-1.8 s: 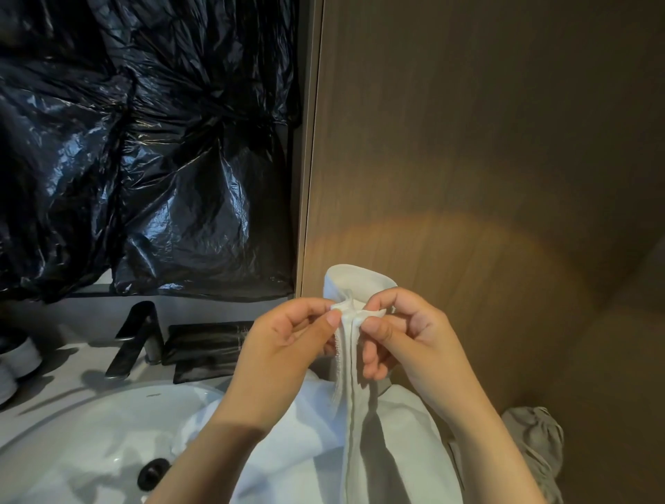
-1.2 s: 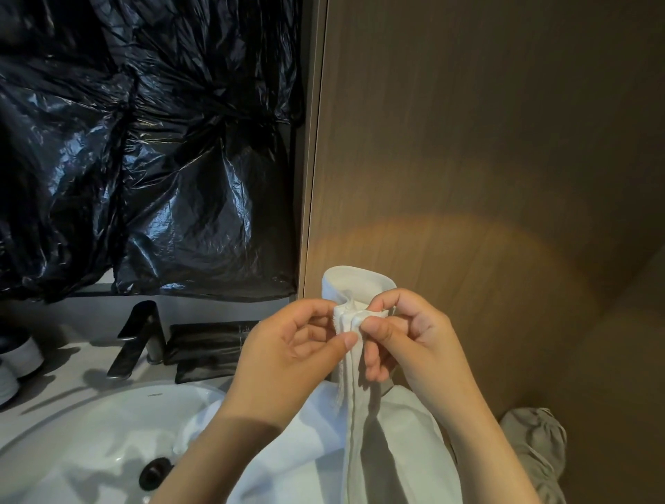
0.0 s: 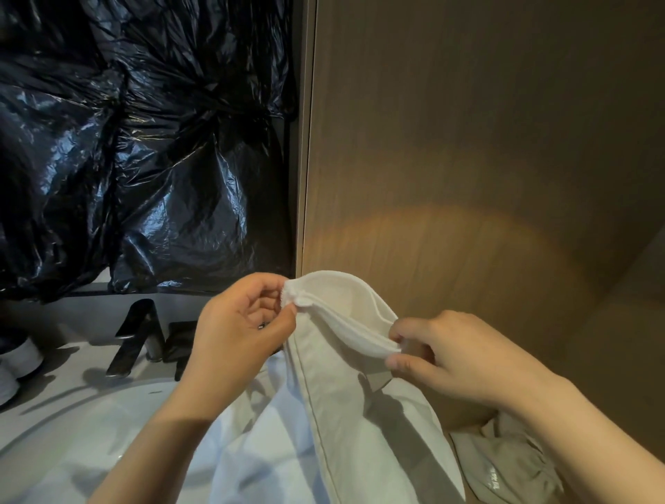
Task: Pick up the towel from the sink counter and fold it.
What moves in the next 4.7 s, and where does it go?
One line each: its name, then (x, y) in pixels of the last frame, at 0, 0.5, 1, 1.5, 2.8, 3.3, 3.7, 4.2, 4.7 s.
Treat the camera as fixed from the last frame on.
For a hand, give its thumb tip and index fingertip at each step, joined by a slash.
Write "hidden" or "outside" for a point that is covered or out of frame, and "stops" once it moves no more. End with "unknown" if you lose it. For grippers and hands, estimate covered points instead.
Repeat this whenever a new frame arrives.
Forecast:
white hand towel: (343, 400) (344, 345) (327, 255) (339, 253) (363, 291) (352, 301) (322, 417) outside outside
left hand: (294, 308)/(298, 288) (287, 232)/(291, 212) (279, 124)/(288, 102) (292, 115)/(301, 96) (360, 190)/(358, 165) (306, 267)/(290, 289) (318, 324)/(306, 346) (353, 440)/(335, 451) (365, 436)/(334, 438)
right hand: (385, 360)/(385, 345) (426, 254)/(438, 258) (443, 164)/(439, 170) (438, 165)/(422, 161) (397, 144)/(391, 159) (425, 112)/(417, 136) (452, 284)/(450, 309) (472, 442)/(467, 465) (457, 438)/(455, 457)

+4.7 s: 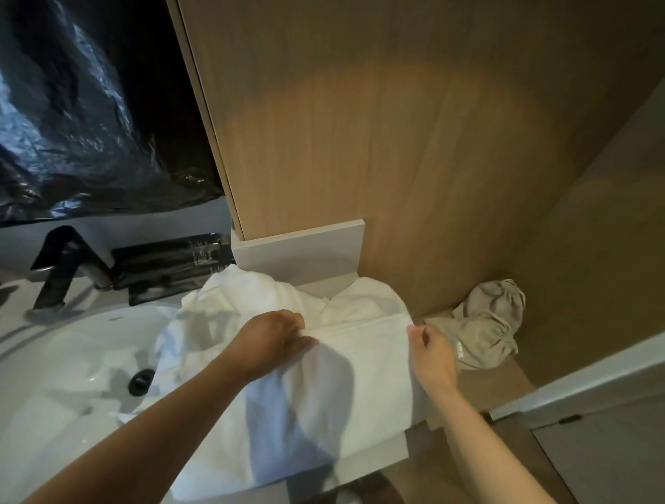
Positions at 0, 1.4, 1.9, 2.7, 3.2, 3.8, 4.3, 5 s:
white hand towel: (312, 400) (247, 426) (237, 430) (242, 434) (263, 421) (261, 419) (322, 337) (442, 215)
left hand: (318, 336)/(287, 342) (162, 367)/(169, 391) (164, 366)/(159, 394) (184, 376)/(174, 393) (193, 377)/(185, 354) (194, 357)/(183, 351) (313, 213)/(320, 207) (430, 96)/(439, 80)
right hand: (415, 326)/(412, 342) (228, 355)/(227, 363) (207, 372)/(205, 349) (210, 370)/(205, 352) (257, 366)/(255, 361) (261, 355)/(262, 349) (382, 274)/(378, 270) (566, 171)/(555, 164)

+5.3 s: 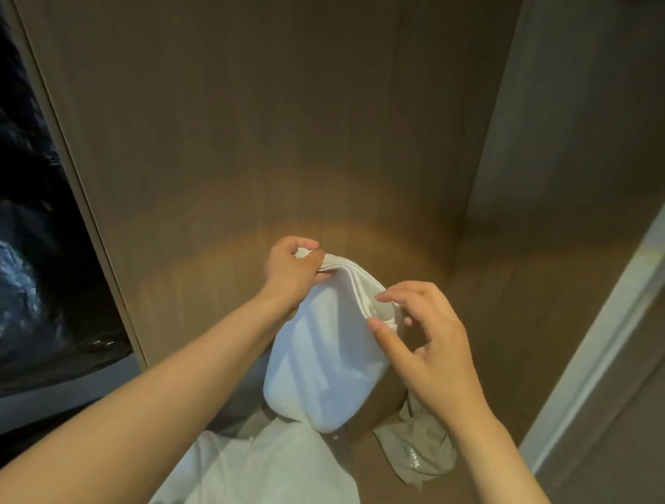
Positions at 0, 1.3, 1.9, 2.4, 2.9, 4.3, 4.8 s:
white hand towel: (327, 348) (330, 350) (335, 355) (340, 421) outside outside (614, 159)
left hand: (317, 253)/(315, 246) (305, 255)/(300, 260) (279, 244)/(280, 245) (294, 250)/(312, 257) outside (664, 69)/(651, 95) (599, 55)/(583, 78)
right hand: (371, 316)/(374, 303) (411, 260)/(414, 257) (407, 246)/(388, 250) (486, 293)/(453, 314) unknown

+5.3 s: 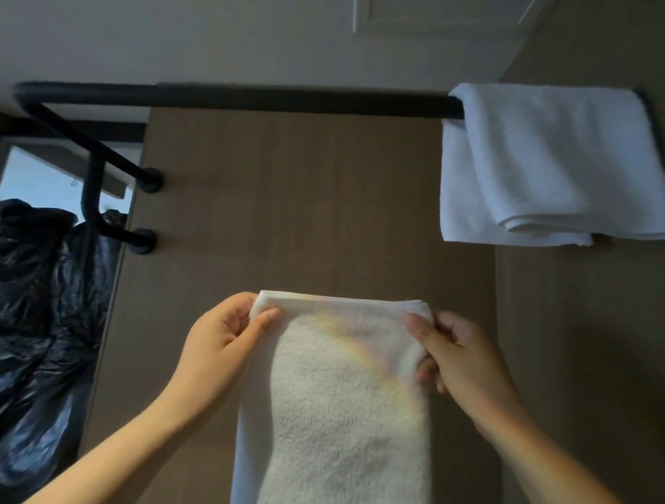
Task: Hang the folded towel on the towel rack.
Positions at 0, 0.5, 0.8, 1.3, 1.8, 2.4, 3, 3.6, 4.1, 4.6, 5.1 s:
white hand towel: (338, 405) (342, 305) (350, 257) (347, 223) (365, 226) (363, 224) (358, 219) (378, 200) (382, 193) (378, 187) (370, 183)
left hand: (274, 309)/(281, 317) (291, 165)/(265, 191) (275, 90)/(275, 113) (288, 54)/(287, 62) (319, 58)/(306, 48) (306, 107)/(305, 136) (304, 104)/(306, 129) (315, 57)/(282, 58) (319, 49)/(296, 86) (329, 117)/(321, 145) (320, 106)/(313, 130)
right hand: (408, 316)/(409, 338) (422, 171)/(416, 182) (427, 92)/(416, 99) (440, 56)/(431, 70) (394, 64)/(402, 75) (387, 68)/(401, 111) (450, 118)/(454, 114) (442, 66)/(458, 100) (427, 60)/(439, 86) (419, 73)/(435, 103) (432, 115)/(442, 154)

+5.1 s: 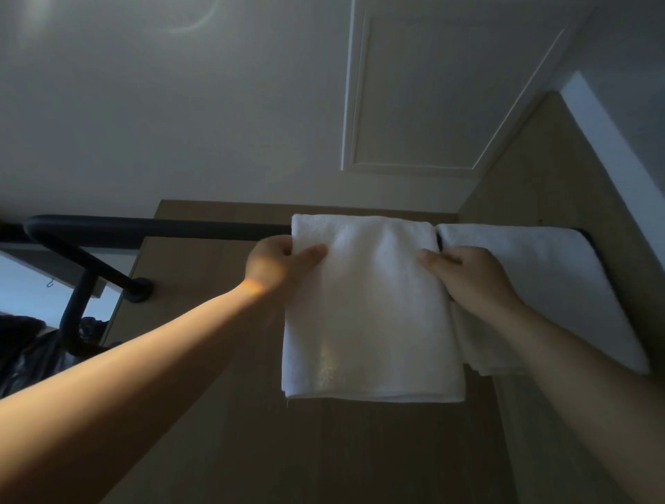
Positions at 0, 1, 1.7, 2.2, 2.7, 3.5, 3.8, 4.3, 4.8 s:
white hand towel: (369, 310) (364, 282) (361, 284) (357, 285) (354, 286) (354, 286) (355, 286) (354, 288) (360, 288)
left hand: (321, 243)/(314, 261) (326, 240)/(292, 234) (331, 288)/(320, 304) (320, 297)/(318, 315) (316, 320)/(308, 333) (303, 238)/(295, 280) (305, 255)/(305, 289) (305, 254)/(306, 287) (314, 256)/(317, 285)
right hand: (421, 252)/(432, 281) (417, 210)/(431, 219) (412, 296)/(415, 318) (414, 303)/(423, 337) (412, 318)/(400, 329) (416, 332)/(426, 323) (414, 329)/(428, 287) (341, 211)/(358, 229) (349, 212)/(365, 233)

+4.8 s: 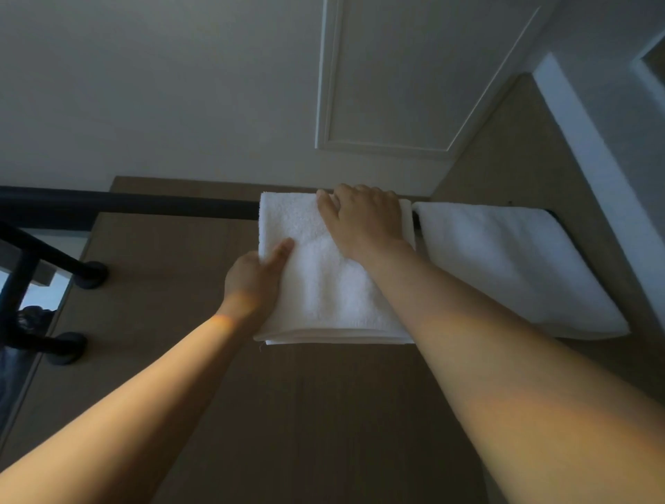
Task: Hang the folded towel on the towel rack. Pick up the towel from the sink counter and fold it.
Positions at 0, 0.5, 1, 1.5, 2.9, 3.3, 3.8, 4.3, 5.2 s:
white hand towel: (335, 269) (340, 270) (340, 261) (382, 326) hidden hidden hidden hidden hidden
left hand: (287, 234)/(290, 265) (296, 234)/(299, 266) (315, 302)/(300, 319) outside unknown
right hand: (323, 188)/(340, 211) (343, 213)/(359, 201) (358, 341)/(371, 294) outside unknown

